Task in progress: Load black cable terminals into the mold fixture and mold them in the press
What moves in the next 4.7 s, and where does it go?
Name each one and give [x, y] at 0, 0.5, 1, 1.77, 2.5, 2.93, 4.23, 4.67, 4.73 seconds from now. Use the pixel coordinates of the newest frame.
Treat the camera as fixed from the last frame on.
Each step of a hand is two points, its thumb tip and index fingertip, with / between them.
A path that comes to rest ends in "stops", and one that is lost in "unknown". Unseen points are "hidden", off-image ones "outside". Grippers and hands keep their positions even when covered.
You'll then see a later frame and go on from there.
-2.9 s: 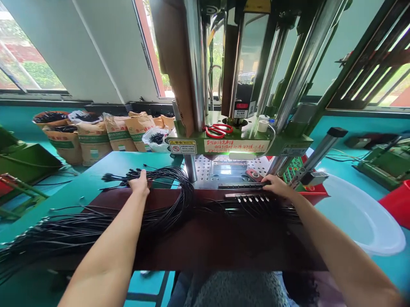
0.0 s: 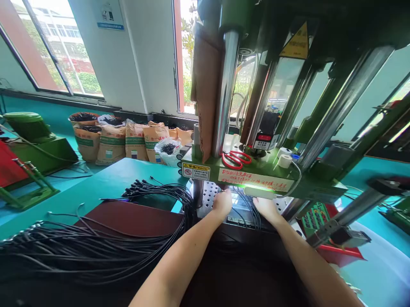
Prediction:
bunch of black cables: [253, 214] [255, 215] [253, 214] [250, 217] [252, 218] [251, 216] [258, 232] stops
left hand: [229, 197]/[229, 195] [238, 193]/[234, 191] [234, 193]/[236, 192] [241, 193]/[242, 193] [244, 196]/[239, 192] [238, 196]/[234, 189] outside/[142, 301] outside/[151, 306] unknown
right hand: [255, 198]/[253, 198] [250, 195]/[248, 190] [245, 193]/[246, 191] [240, 192]/[239, 191] [242, 195]/[241, 196] [246, 197]/[245, 195] unknown

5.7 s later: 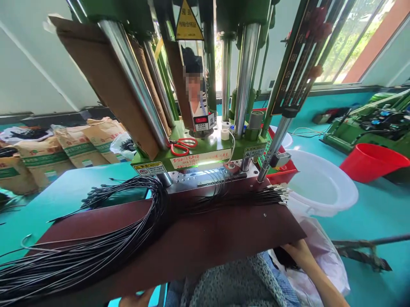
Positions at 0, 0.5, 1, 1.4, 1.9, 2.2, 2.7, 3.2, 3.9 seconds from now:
bunch of black cables: hidden hidden hidden [254, 195] [257, 187] [259, 188] [260, 190] [259, 185] [258, 226]
left hand: [154, 275]/[150, 273] [156, 275]/[152, 273] [193, 306]/[198, 279] [248, 203]/[244, 191] [248, 189]/[246, 189] [247, 189]/[246, 189] [246, 193]/[247, 193] [250, 190]/[244, 194] [243, 271]/[240, 282]
right hand: [279, 239]/[276, 229] [279, 239]/[276, 230] [281, 238]/[278, 228] [292, 246]/[285, 227] [308, 230]/[305, 213] [298, 223]/[291, 209] [281, 231]/[272, 224] [268, 218]/[260, 213] [253, 225]/[243, 223]

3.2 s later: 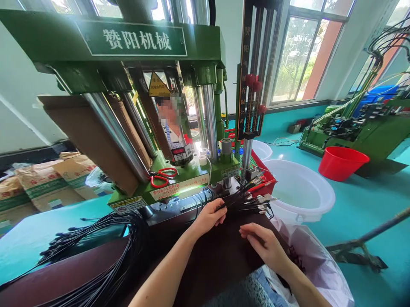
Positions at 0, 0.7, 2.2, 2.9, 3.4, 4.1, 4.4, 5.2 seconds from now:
long metal fixture bar: [200, 206] [200, 206] [200, 206] [200, 206] [200, 206] [218, 204] [227, 217] [234, 218]
bunch of black cables: [236, 201] [234, 244] [222, 278] [230, 257] [233, 259] [217, 253] [221, 254] [230, 252]
left hand: [228, 207]/[223, 212] [223, 299]/outside [227, 286]/[230, 296] [232, 234]/[238, 236] [242, 236]/[246, 249] [222, 226]/[224, 233] [228, 228]/[228, 235] [243, 240]/[238, 245]
right hand: [247, 234]/[240, 229] [227, 244]/[218, 244] [221, 231]/[237, 242] [227, 232]/[244, 244] [229, 253]/[214, 227] [229, 206]/[226, 206] [246, 233]/[237, 225] [244, 228]/[240, 221]

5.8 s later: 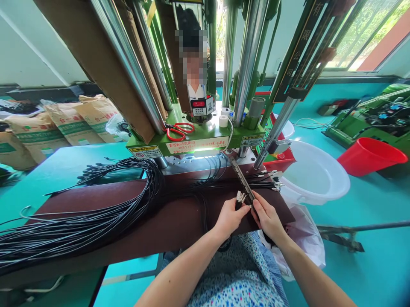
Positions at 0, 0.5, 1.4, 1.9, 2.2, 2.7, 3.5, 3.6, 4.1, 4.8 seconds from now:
long metal fixture bar: [244, 182] [245, 184] [240, 187] [238, 190] [236, 190] [234, 190] [233, 191] [231, 192] [239, 190] [237, 187]
bunch of black cables: [237, 211] [234, 214] [233, 216] [230, 217] [228, 216] [228, 215] [228, 216] [227, 216] [223, 216] [230, 211]
left hand: [251, 204]/[245, 208] [250, 200]/[243, 206] [243, 197]/[238, 203] [231, 190]/[230, 199] [223, 188]/[223, 196] [237, 194]/[232, 202] [237, 193]/[230, 200] [236, 193]/[229, 200] [178, 196]/[187, 209] [227, 185]/[224, 192]
right hand: [253, 199]/[248, 191] [256, 199]/[250, 189] [254, 202]/[247, 192] [252, 203]/[245, 193] [250, 203]/[244, 194] [250, 204]/[244, 195] [249, 206]/[242, 195] [247, 206]/[241, 195] [252, 201]/[247, 192] [254, 204]/[249, 194]

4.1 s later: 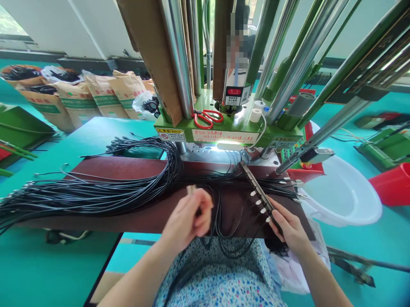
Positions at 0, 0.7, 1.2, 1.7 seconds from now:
left hand: [201, 187]/[208, 203] [248, 185]/[243, 192] [250, 185]/[245, 191] [247, 180]/[240, 198]

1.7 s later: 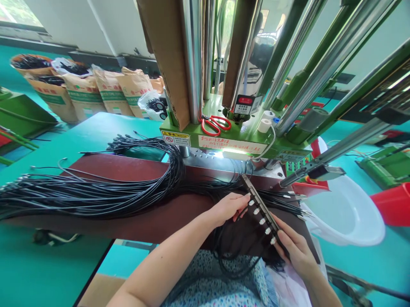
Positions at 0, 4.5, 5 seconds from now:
long metal fixture bar: hidden [241, 153] [244, 163]
long metal fixture bar: [260, 205] [239, 179] [239, 179]
bunch of black cables: [237, 173] [234, 185] [92, 142]
bunch of black cables: [247, 226] [242, 202] [242, 202]
left hand: [252, 194]/[244, 212] [249, 184]/[248, 190] [104, 128]/[110, 134]
right hand: [278, 230]/[269, 215] [263, 135]/[261, 144] [267, 156]/[265, 160]

